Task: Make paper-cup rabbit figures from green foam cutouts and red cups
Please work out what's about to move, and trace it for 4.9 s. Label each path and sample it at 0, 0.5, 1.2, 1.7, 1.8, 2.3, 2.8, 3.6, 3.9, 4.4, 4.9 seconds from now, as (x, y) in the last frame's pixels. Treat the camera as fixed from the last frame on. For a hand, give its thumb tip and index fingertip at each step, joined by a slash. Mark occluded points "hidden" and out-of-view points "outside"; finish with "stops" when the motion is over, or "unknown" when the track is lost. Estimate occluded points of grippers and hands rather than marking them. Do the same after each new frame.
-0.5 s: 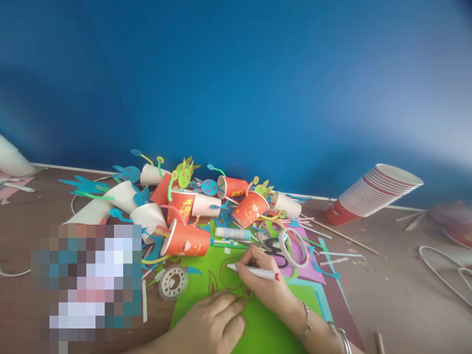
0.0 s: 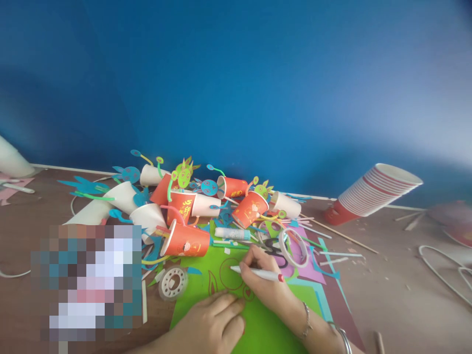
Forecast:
white marker with red end: (257, 273) (258, 275) (255, 275) (253, 274) (253, 274) (265, 269) (264, 273) stops

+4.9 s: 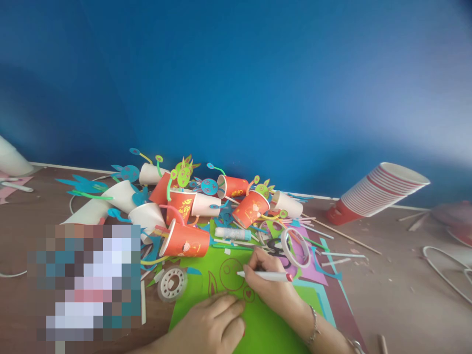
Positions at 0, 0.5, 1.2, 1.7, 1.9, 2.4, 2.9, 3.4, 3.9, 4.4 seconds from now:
white marker with red end: (265, 275) (263, 269) (256, 277) stops
right hand: (245, 268)/(254, 275) (245, 259)/(254, 270) (236, 269)/(245, 274) stops

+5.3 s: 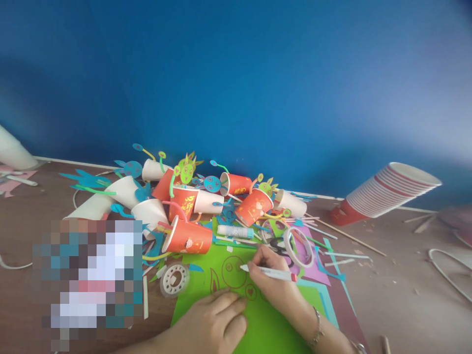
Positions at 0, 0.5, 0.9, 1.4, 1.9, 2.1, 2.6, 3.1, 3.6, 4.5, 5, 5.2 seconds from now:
white marker with red end: (268, 272) (267, 273) (269, 272) (269, 273) (269, 274) (269, 273) (268, 272) (268, 272) (259, 275) (271, 285) stops
right hand: (249, 264)/(257, 271) (247, 264)/(256, 271) (250, 264)/(258, 270) (249, 264)/(258, 270) (249, 265)/(258, 271) (248, 264)/(257, 271) (248, 264)/(257, 271) (248, 264)/(257, 271) (238, 267)/(247, 273) (248, 274)/(255, 281) stops

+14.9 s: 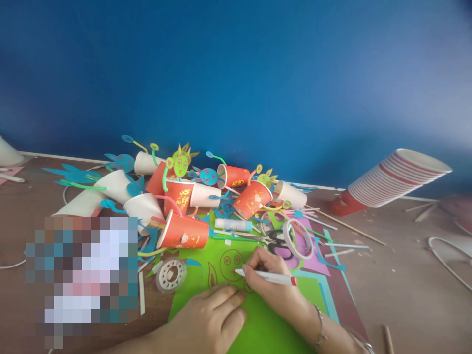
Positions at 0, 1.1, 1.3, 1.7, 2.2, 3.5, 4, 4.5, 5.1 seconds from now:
white marker with red end: (265, 276) (264, 277) (263, 277) (279, 259) (266, 256) (267, 260) (269, 259) (270, 260) (264, 264)
right hand: (245, 267)/(254, 276) (243, 270)/(251, 277) (242, 270)/(251, 278) (257, 246)/(263, 262) (247, 249)/(255, 256) (246, 253)/(256, 261) (249, 252)/(258, 260) (251, 252)/(259, 260) (246, 255)/(254, 261)

